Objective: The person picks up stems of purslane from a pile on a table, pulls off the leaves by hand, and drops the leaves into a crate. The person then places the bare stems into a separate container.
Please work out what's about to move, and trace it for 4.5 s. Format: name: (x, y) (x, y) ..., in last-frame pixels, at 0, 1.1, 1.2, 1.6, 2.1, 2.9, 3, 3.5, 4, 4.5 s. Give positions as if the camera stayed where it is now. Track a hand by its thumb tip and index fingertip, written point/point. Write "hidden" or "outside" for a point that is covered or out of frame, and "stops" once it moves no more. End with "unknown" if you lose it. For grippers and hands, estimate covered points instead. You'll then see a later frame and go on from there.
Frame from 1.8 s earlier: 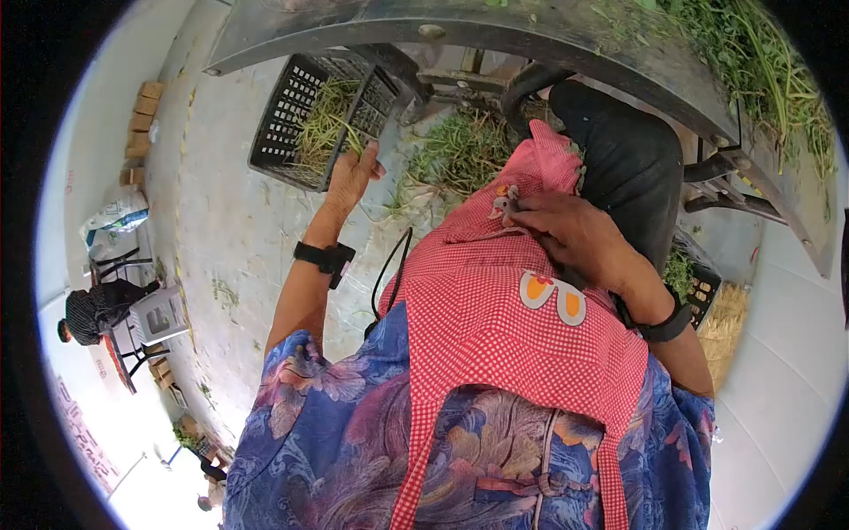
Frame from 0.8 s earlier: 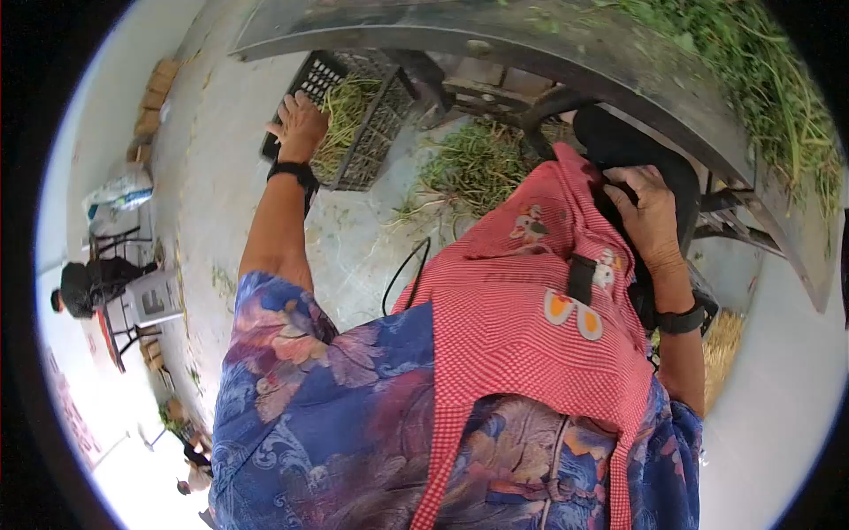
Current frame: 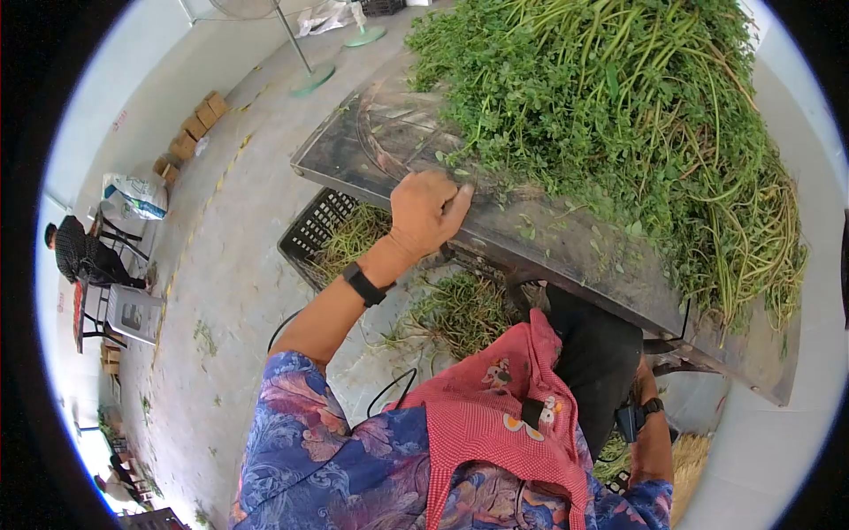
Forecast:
branched purslane plant: hidden (714, 272) (714, 272) (710, 278) (680, 248) (636, 244) (644, 247) (655, 250) (653, 248) (651, 265)
left hand: (469, 197)/(451, 209) (511, 196)/(486, 213) (539, 202)/(511, 215) (659, 283)/(634, 285) (708, 323)/(703, 325) (635, 265)/(650, 305) (641, 275)/(649, 310) (656, 297)/(638, 294) (646, 294)/(647, 290) (636, 311)/(640, 284)
right hand: (643, 322)/(624, 330) (632, 344)/(619, 347) (641, 369)/(633, 373) (727, 342)/(735, 341) (679, 338)/(684, 333) (672, 318)/(678, 308) (655, 323)/(663, 309) (641, 341)/(650, 329) (649, 330)/(648, 318) (708, 281)/(691, 271)

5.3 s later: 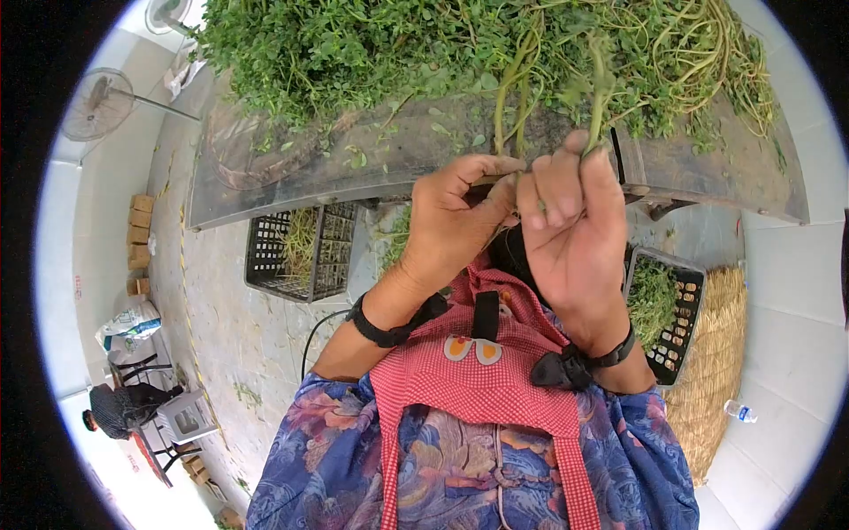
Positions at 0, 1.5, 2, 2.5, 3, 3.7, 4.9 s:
branched purslane plant: (550, 113) (538, 89) (547, 102) (569, 100) (529, 96) (576, 45) outside
left hand: (506, 173)/(511, 162) (476, 157)/(472, 146) (502, 201)/(506, 195) (421, 280)/(412, 249) (512, 204)/(511, 182) (431, 149)/(448, 137) outside
right hand: (609, 150)/(571, 139) (555, 89)/(522, 83) (559, 98)/(526, 96) (593, 122)/(552, 118) (539, 128)/(499, 127) unknown

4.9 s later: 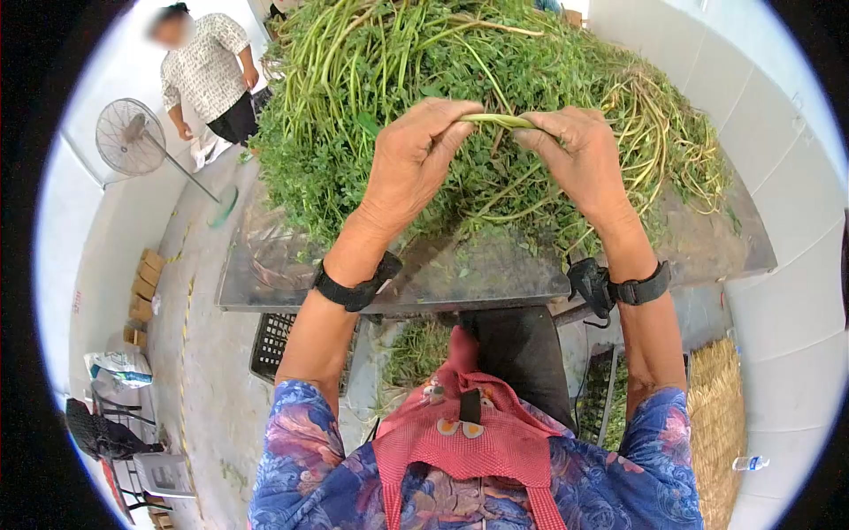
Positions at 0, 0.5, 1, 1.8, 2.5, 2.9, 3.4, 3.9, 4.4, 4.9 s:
branched purslane plant: (501, 121) (441, 191) (445, 286) (443, 288) (450, 306) (462, 315) (460, 324) (458, 321) (473, 328) (443, 344)
left hand: (467, 127)/(473, 100) (432, 154)/(442, 159) (404, 214)/(430, 216) (428, 248)/(441, 250) (425, 242)/(446, 249) (439, 243)/(461, 253) (446, 258)/(467, 265) (443, 253)/(461, 258) (452, 275)/(474, 273) (395, 274)/(424, 270)
right hand: (527, 138)/(529, 124) (470, 210)/(464, 185) (478, 264)/(476, 275) (467, 297)/(468, 288) (486, 305)/(484, 310) (486, 309)/(482, 309) (516, 269)/(505, 271) (490, 314)/(477, 319) (511, 286)/(502, 289) (505, 346)/(492, 361)

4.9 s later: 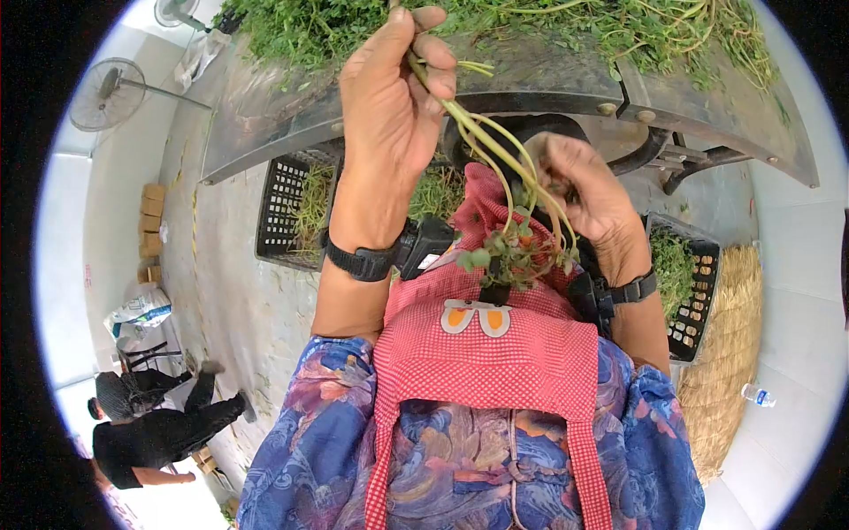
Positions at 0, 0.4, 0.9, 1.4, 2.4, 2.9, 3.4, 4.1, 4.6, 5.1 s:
branched purslane plant: (464, 119) (460, 119) (445, 113) (449, 125) (402, 107) (369, 108) (356, 114) (375, 116) (389, 114) (393, 117)
handful of purslane leaves: hidden hidden hidden hidden (588, 121) (584, 140) (548, 164) (549, 158) (498, 180) (548, 154)
left hand: (390, 17)/(433, 18) (387, 27)/(427, 25) (389, 35)/(422, 32) (404, 49)/(452, 51) (300, 41)/(336, 40) (275, 55)/(296, 58) (258, 70)/(281, 70) (277, 61)/(295, 53) (287, 60)/(310, 52) (273, 57)/(308, 44)
right hand: (551, 139)/(532, 163) (536, 184)/(488, 182) (506, 170)/(485, 173) (498, 163)/(497, 160) (590, 89)/(587, 96) (561, 125)/(549, 130) (535, 172)/(539, 175) (512, 161)/(506, 160) (459, 181)/(455, 168) (546, 128)/(542, 139)

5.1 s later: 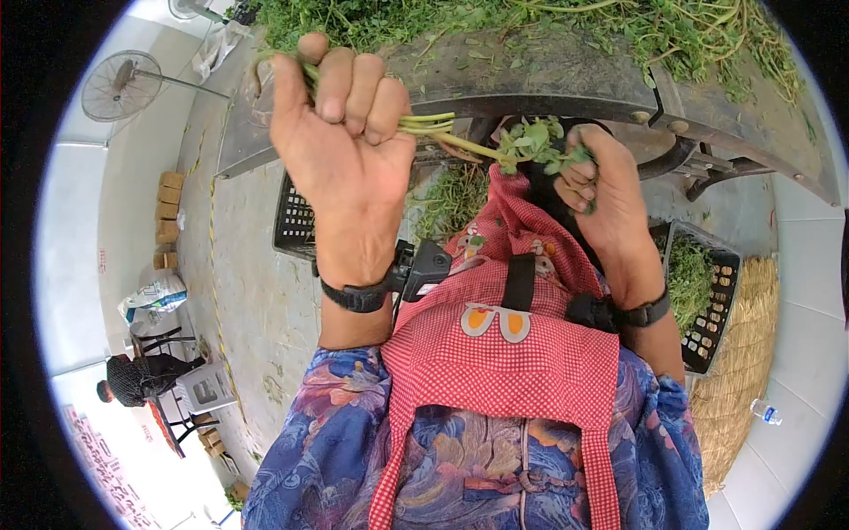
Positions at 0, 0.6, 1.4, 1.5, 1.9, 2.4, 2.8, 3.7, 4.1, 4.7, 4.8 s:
branched purslane plant: (414, 125) (436, 129) (471, 139) (475, 140) (453, 136) (457, 128) (451, 130) (447, 122) (535, 154) (436, 95) (427, 95)
handful of purslane leaves: (578, 166) (551, 188) (565, 148) (565, 150) (590, 183) (564, 180) (580, 185) (569, 180) (662, 177) hidden hidden
left hand: (279, 57)/(316, 45) (309, 42)/(351, 35) (345, 43)/(399, 42) (349, 44)/(409, 43) (304, 52)/(365, 39) (315, 53)/(372, 38) (302, 46)/(353, 37) (304, 50)/(367, 34) (489, 119)/(573, 149) (398, 29)/(410, 77) (396, 32)/(408, 79)
right hand: (577, 137)/(572, 149) (513, 190)/(507, 176) (534, 140)/(527, 158) (537, 134)/(529, 153) (590, 135)/(572, 151) (527, 176)/(535, 161) (567, 152)/(557, 150) (541, 171)/(533, 174) (687, 169)/(681, 180) (761, 179)/(764, 164) (696, 97)/(696, 78)

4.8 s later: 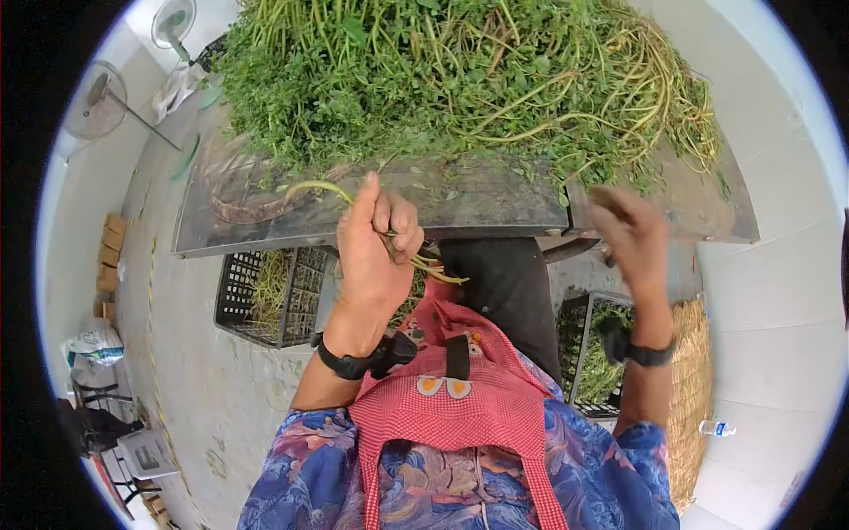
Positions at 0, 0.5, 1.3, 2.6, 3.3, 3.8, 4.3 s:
branched purslane plant: (387, 238) (367, 211) (404, 199) (370, 172) (349, 174) (368, 180) (392, 183)
slender purslane stem: hidden (497, 148) (513, 129) (419, 140) (427, 143) (447, 150) (453, 167)
left hand: (365, 177)/(373, 223) (368, 172)/(374, 218) (438, 176)/(452, 177) (410, 143)/(416, 122) (387, 139)/(390, 121) (401, 145)/(404, 131) (419, 151)/(430, 143)
right hand: (601, 214)/(603, 195) (524, 158)/(529, 148) (539, 136)/(544, 125) (446, 138)/(439, 114) (579, 106)/(557, 104) (541, 135)/(495, 120) (482, 172)/(469, 178)

